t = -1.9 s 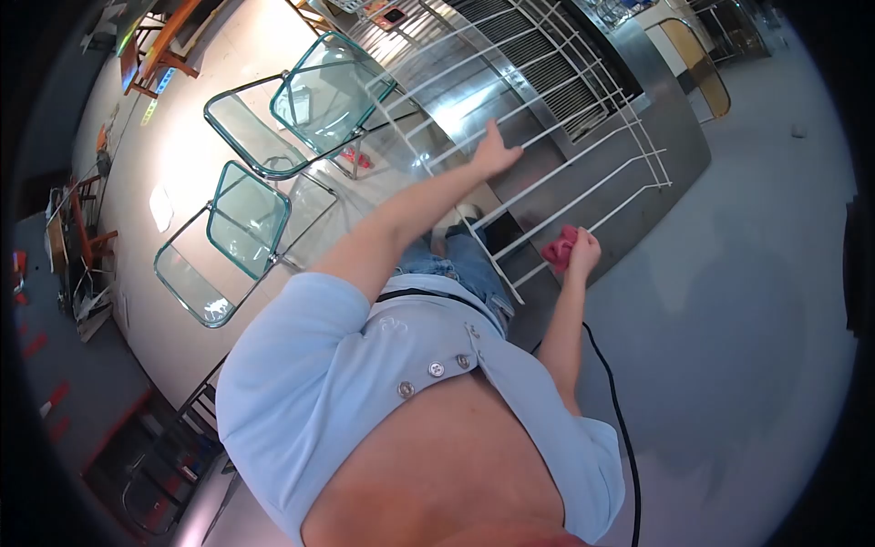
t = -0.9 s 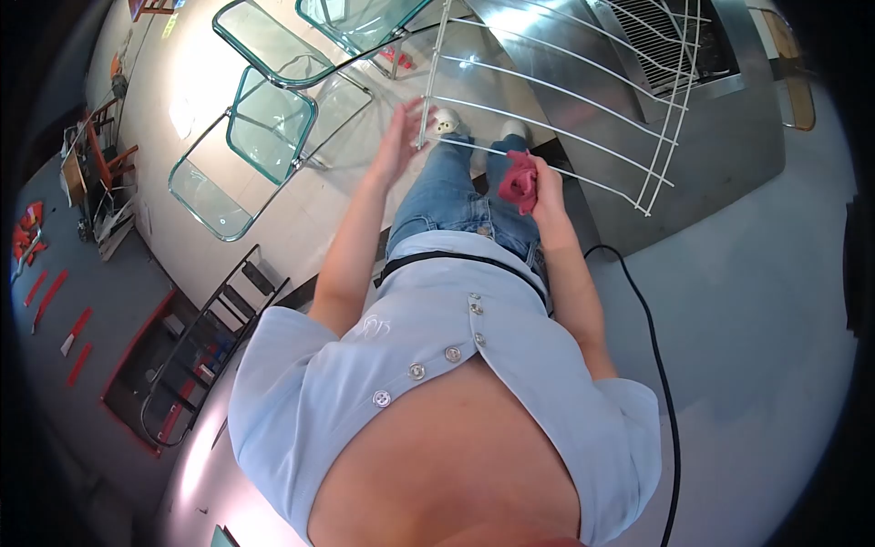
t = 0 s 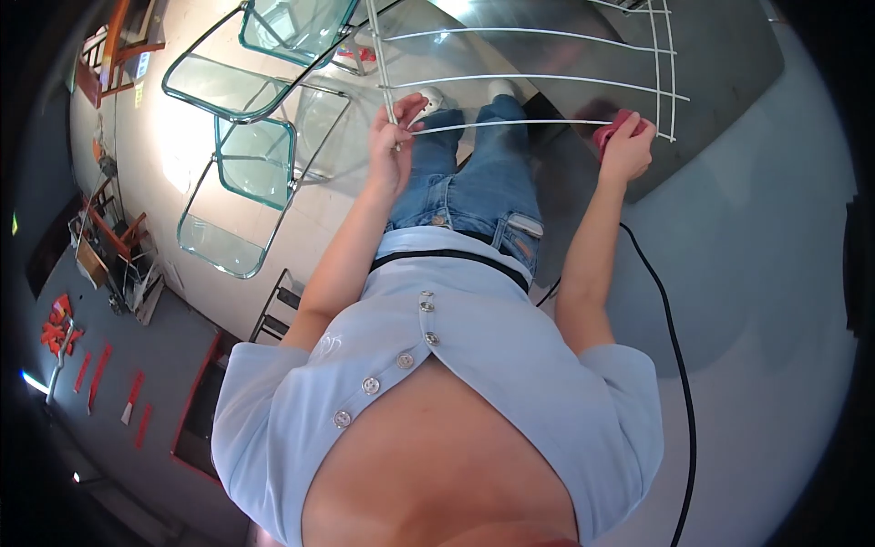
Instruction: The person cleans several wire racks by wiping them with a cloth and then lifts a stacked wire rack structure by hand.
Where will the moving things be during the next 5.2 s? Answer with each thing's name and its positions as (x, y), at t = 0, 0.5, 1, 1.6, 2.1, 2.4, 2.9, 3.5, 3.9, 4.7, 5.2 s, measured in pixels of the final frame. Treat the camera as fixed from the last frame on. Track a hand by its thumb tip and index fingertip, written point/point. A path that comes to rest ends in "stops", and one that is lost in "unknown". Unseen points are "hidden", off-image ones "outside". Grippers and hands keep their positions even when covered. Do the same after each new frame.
white wire rack: (526, 38) (559, 33) (560, 30) (552, 42) (535, 62) (526, 64) (522, 65) (564, 13) (563, 13) (534, 3) outside
pink cloth: (614, 134) (487, 132) (549, 124) (478, 137) (447, 158) (436, 146) (534, 117) (643, 121) (657, 121) (598, 128) (659, 159)
left hand: (406, 135)/(407, 111) (445, 112)/(453, 91) (445, 114)/(445, 97) (393, 90)/(447, 94) (441, 104)/(424, 76) (435, 123)/(434, 94) (435, 128)/(433, 103) (426, 118)/(423, 102) (431, 125)/(430, 106) (410, 118)/(408, 99) (395, 143)/(398, 117)
right hand: (634, 114)/(635, 124) (491, 104)/(494, 111) (567, 95)/(565, 102) (490, 104)/(495, 109) (442, 108)/(433, 117) (435, 121)/(439, 121) (535, 103)/(552, 109) (656, 109)/(661, 122) (684, 120)/(683, 128) (627, 105)/(630, 114) (679, 135)/(681, 127)

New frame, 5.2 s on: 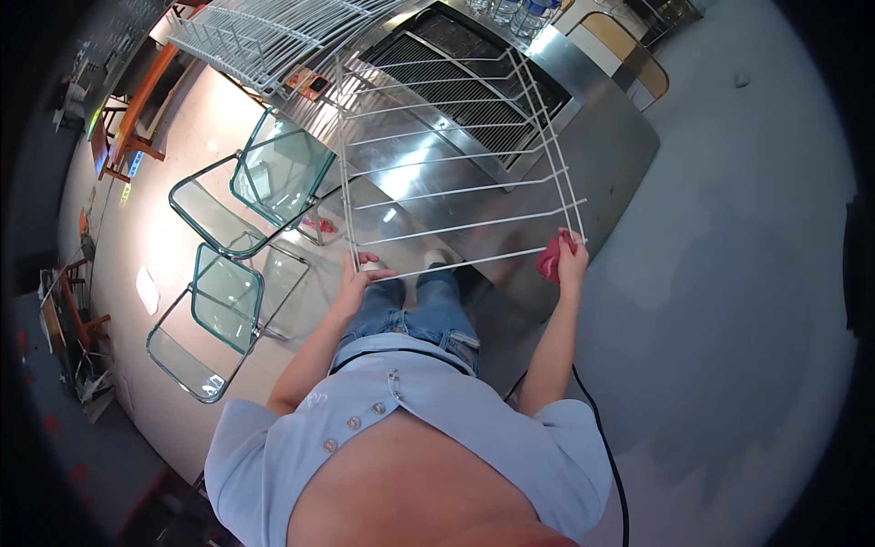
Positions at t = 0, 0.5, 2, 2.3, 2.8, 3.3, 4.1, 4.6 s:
white wire rack: (454, 159) (476, 181) (359, 95) (375, 125) (377, 138) (374, 148) (379, 147) (388, 144)
pink cloth: (552, 260) (540, 318) (410, 228) (418, 227) (406, 233) (369, 226) (381, 222) (431, 185)
left hand: (366, 274)/(368, 256) (372, 277)/(376, 259) (192, 115)/(189, 112) (277, 184)/(297, 177) (320, 208)/(329, 203) (322, 203)/(334, 209) (333, 201)/(345, 206) (332, 203)/(345, 208)
right hand: (561, 237)/(562, 231) (553, 295)/(549, 296) (406, 198)/(402, 207) (410, 196)/(408, 206) (384, 224)/(401, 224) (363, 225)/(364, 220) (378, 222)/(375, 219) (422, 185)/(426, 181)

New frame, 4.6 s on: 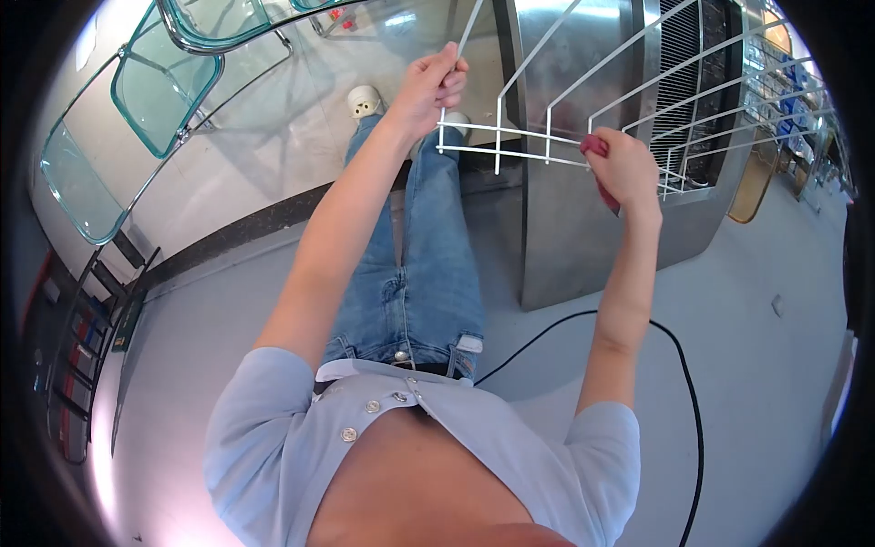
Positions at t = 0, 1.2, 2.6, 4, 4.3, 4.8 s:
white wire rack: (629, 85) (606, 77) (591, 80) (534, 40) (525, 44) (493, 51)
pink cloth: (599, 161) (438, 122) (548, 135) (632, 165) (588, 165) (574, 166)
left hand: (448, 46)/(463, 70) (423, 41)/(440, 61) (392, 32)/(416, 53) (360, 25)/(390, 46) (364, 4)/(389, 29) outside/(358, 19)
right hand: (590, 150)/(595, 147) (436, 116)/(437, 112) (545, 131)/(541, 126) (629, 159)/(626, 158) (587, 165)/(585, 160) (576, 170)/(578, 166)

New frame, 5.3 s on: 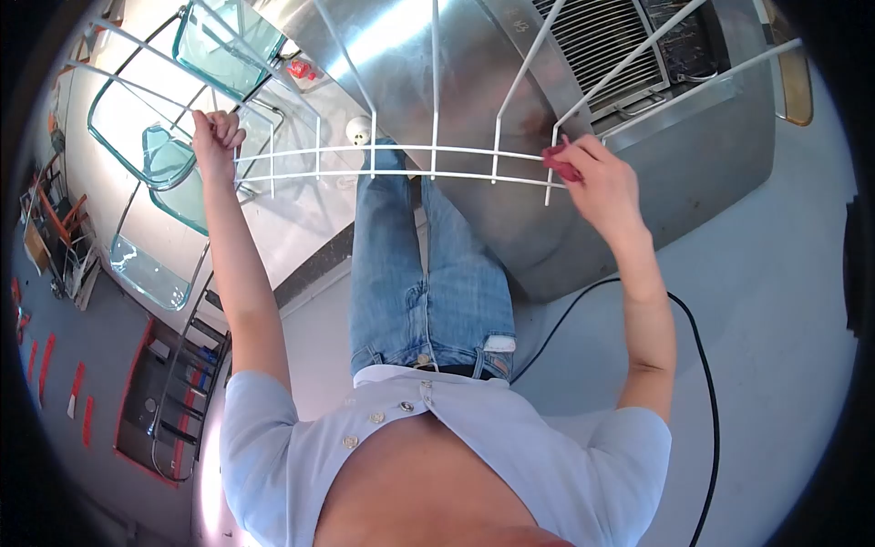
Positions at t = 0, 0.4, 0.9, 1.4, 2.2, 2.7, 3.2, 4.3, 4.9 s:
white wire rack: (435, 62) (432, 62) (420, 56) (435, 58) (442, 59) (453, 61) (470, 73) (473, 77) (478, 80)
pink cloth: (562, 164) (515, 155) (539, 165) (596, 177) (579, 173) (614, 190) (632, 210) (595, 209) (529, 197)
left hand: (192, 111)/(219, 129) (197, 109)/(226, 123) (197, 109)/(225, 124) (201, 108)/(230, 122) (200, 106)/(227, 120) (204, 110)/(230, 125) (216, 100)/(240, 116) stops
right hand: (562, 167)/(560, 159) (519, 161)/(513, 153) (545, 170)/(537, 160) (590, 176)/(590, 168) (564, 156)/(576, 155) (607, 167)/(616, 163) (634, 197)/(635, 186) (586, 190)/(591, 183) (529, 178)/(536, 175)

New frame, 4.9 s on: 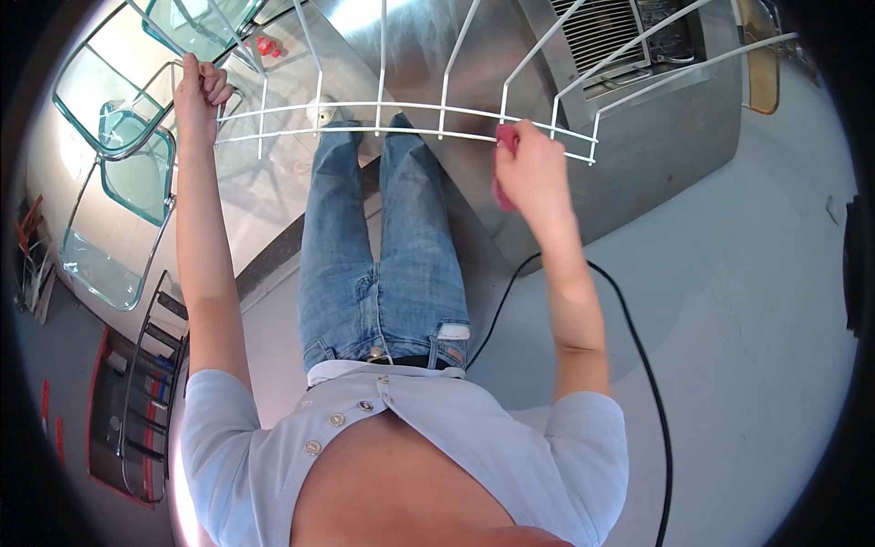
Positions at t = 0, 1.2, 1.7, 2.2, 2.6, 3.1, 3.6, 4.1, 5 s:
white wire rack: (454, 48) (469, 49) (476, 35) (478, 25) (465, 18) (456, 13) (420, 7) (420, 13) (407, 12)
pink cloth: (506, 161) (484, 162) (418, 157) (388, 161) (351, 158) (330, 159) (351, 162) (368, 162) (275, 171)
left hand: (186, 57)/(209, 74) (197, 67)/(216, 84) (197, 68)/(219, 86) (204, 62)/(221, 81) (212, 65)/(227, 87) (213, 51)/(228, 73) (217, 55)/(228, 79) (222, 58)/(235, 79) (219, 57)/(238, 75)
right hand: (506, 142)/(513, 140) (489, 140)/(494, 143) (418, 136)/(430, 138) (388, 131)/(402, 139) (346, 135)/(361, 139) (326, 130)/(343, 133) (354, 155)/(357, 138) (363, 166)/(363, 132) (273, 145)/(282, 140)

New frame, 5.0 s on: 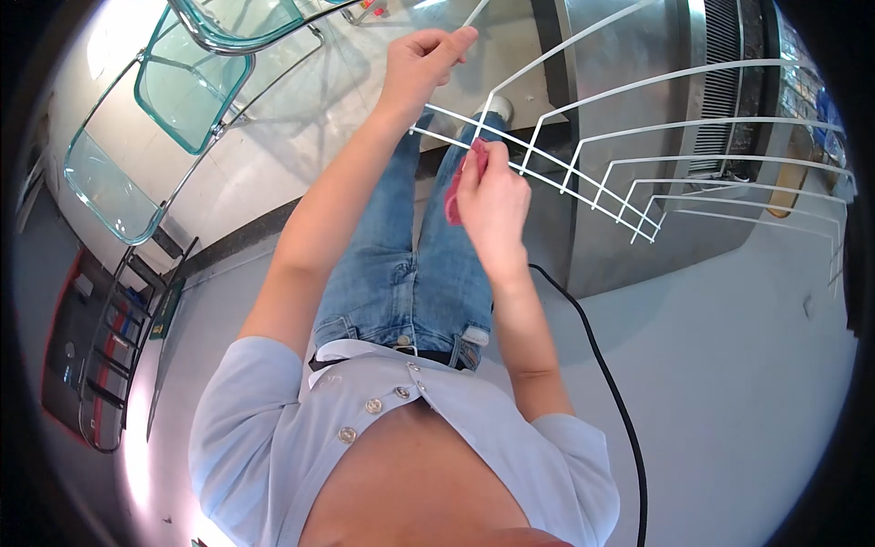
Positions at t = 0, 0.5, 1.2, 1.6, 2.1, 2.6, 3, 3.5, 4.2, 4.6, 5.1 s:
white wire rack: (670, 157) (656, 142) (650, 142) (646, 129) (645, 131) (630, 135) (626, 150) (634, 146) (719, 265) (739, 370) (750, 341)
pink cloth: (465, 178) (406, 160) (414, 156) (446, 140) (450, 135) (425, 153) (459, 209) (515, 213) (582, 293) (670, 391) (669, 368)
left hand: (461, 30)/(461, 60) (458, 28)/(463, 58) (464, 35)/(466, 61) (464, 33)/(467, 59) (470, 35)/(474, 60) (472, 33)/(465, 60) (467, 51)/(461, 85) (477, 97)/(467, 131) (599, 197)/(588, 172) (723, 414)/(748, 346) (766, 398)/(767, 330)
right hand: (476, 153)/(481, 151) (423, 130)/(430, 129) (420, 136)/(427, 129) (432, 117)/(429, 96) (438, 134)/(427, 110) (421, 150)/(438, 123) (469, 189)/(477, 174) (561, 220)/(553, 175) (616, 292)/(622, 296) (683, 374)/(689, 383) (653, 350)/(689, 361)

